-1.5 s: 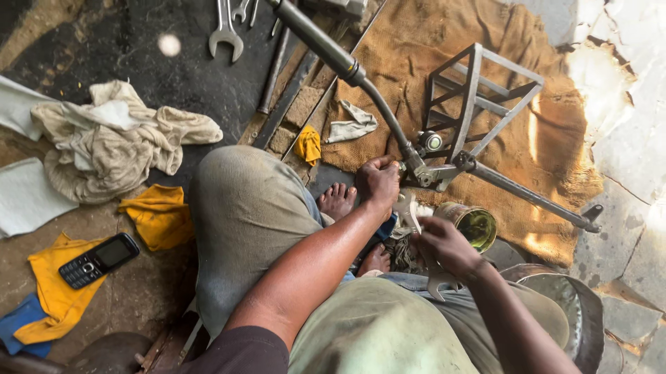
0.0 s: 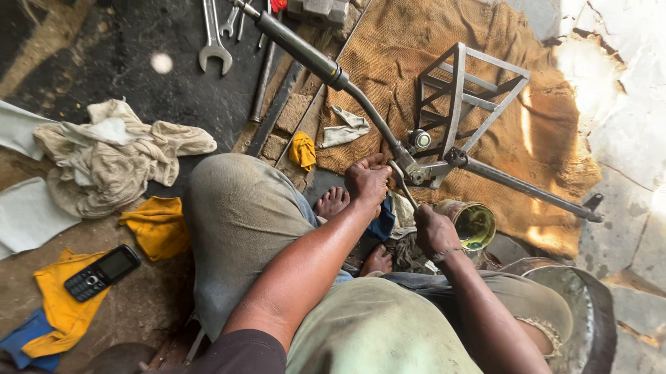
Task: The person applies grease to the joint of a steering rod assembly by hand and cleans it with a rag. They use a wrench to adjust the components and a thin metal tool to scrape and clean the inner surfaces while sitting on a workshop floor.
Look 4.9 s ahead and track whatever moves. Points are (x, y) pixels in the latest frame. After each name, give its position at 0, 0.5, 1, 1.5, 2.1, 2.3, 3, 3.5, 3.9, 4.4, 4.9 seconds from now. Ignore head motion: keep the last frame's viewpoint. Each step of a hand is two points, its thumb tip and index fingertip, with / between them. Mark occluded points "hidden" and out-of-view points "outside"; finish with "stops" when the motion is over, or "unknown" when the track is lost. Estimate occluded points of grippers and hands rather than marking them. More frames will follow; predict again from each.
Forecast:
large open-end steel wrench: (412, 203) (443, 187) (429, 185) (420, 197) (431, 192) (425, 193) (432, 209) (423, 186) (428, 175) (420, 195) (442, 188)
right hand: (424, 216)/(424, 219) (462, 206)/(455, 195) (445, 200)/(439, 191) (431, 212)/(428, 213) (447, 208)/(444, 202) (438, 207)/(439, 205) (445, 234)/(447, 238) (437, 200)/(431, 194) (444, 177)/(442, 190) (434, 214)/(434, 213) (460, 209)/(456, 204)

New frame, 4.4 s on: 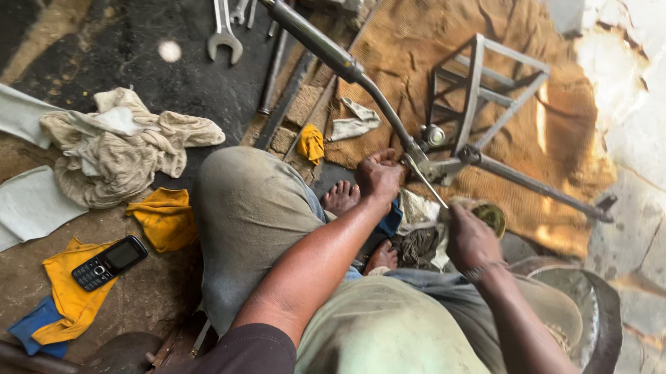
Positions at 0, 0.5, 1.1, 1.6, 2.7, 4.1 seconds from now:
large open-end steel wrench: (435, 194) (460, 188) (439, 177) (434, 201) (429, 197) (450, 183)
right hand: (449, 214)/(448, 212) (478, 210)/(474, 205) (454, 180)/(452, 187) (454, 228)/(452, 224) (443, 218)/(445, 217) (459, 193)/(465, 198)

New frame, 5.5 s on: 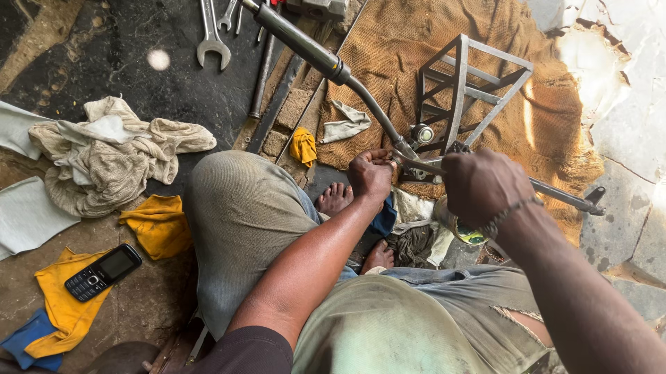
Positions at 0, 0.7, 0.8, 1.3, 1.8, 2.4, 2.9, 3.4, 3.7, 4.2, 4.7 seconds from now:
large open-end steel wrench: (435, 169) (427, 195) (433, 201) (447, 184) (435, 185) (450, 207) (446, 181) (440, 183) (426, 196) (444, 192) (438, 177)
right hand: (453, 165)/(454, 185) (440, 214)/(440, 215) (448, 225)/(448, 224) (462, 193)/(465, 201) (448, 196)/(454, 202) (469, 227)/(469, 217) (460, 191)/(458, 189) (454, 195)/(454, 194) (440, 218)/(440, 212) (466, 211)/(461, 205) (454, 187)/(449, 184)

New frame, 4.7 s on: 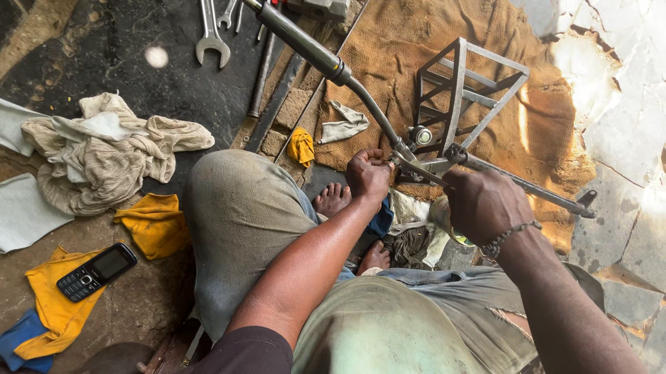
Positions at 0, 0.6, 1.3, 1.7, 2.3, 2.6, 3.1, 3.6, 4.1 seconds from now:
large open-end steel wrench: (434, 179) (433, 195) (411, 198) (442, 205) (434, 166) (422, 157) (433, 191) (429, 206) (438, 181)
right hand: (450, 190)/(444, 186) (451, 216)/(448, 210) (416, 214)/(418, 217) (453, 226)/(453, 225) (450, 156)/(443, 166) (436, 146)/(437, 163) (446, 202)/(449, 206) (444, 228)/(444, 229) (451, 184)/(451, 193)

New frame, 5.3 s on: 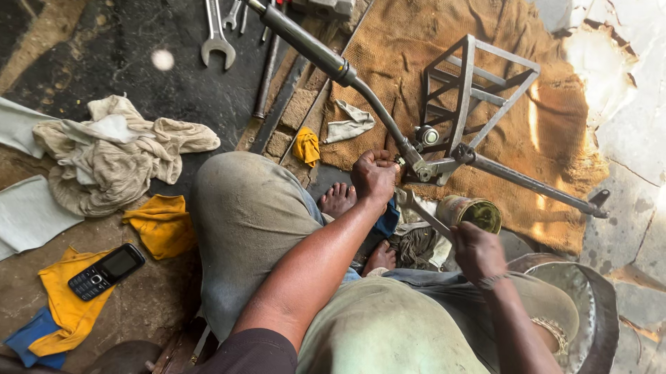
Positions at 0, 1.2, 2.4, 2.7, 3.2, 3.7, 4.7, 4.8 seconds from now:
large open-end steel wrench: (437, 224) (434, 165) (427, 203) (445, 207) (445, 181) (438, 196) (441, 175) (439, 174)
right hand: (453, 234)/(453, 233) (439, 163)/(443, 160) (434, 219)/(438, 221) (458, 234)/(461, 232) (460, 188)/(461, 192) (447, 212)/(447, 209) (456, 184)/(458, 187) (455, 183)/(457, 186)

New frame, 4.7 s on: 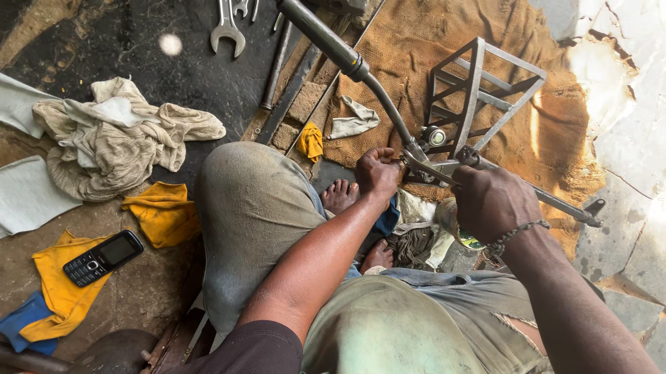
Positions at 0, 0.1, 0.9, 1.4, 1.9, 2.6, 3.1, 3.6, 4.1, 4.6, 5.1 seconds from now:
large open-end steel wrench: (444, 178) (442, 176) (443, 202) (434, 200) (455, 205) (446, 176) (433, 196) (455, 202) (446, 179) (430, 200) (453, 204)
right hand: (458, 188)/(461, 190) (458, 186)/(459, 190) (457, 227)/(456, 223) (446, 223)/(445, 224) (477, 233)/(476, 228) (461, 182)/(461, 186) (442, 216)/(444, 219) (473, 224)/(472, 220) (457, 186)/(462, 187) (436, 216)/(438, 220) (467, 229)/(467, 229)

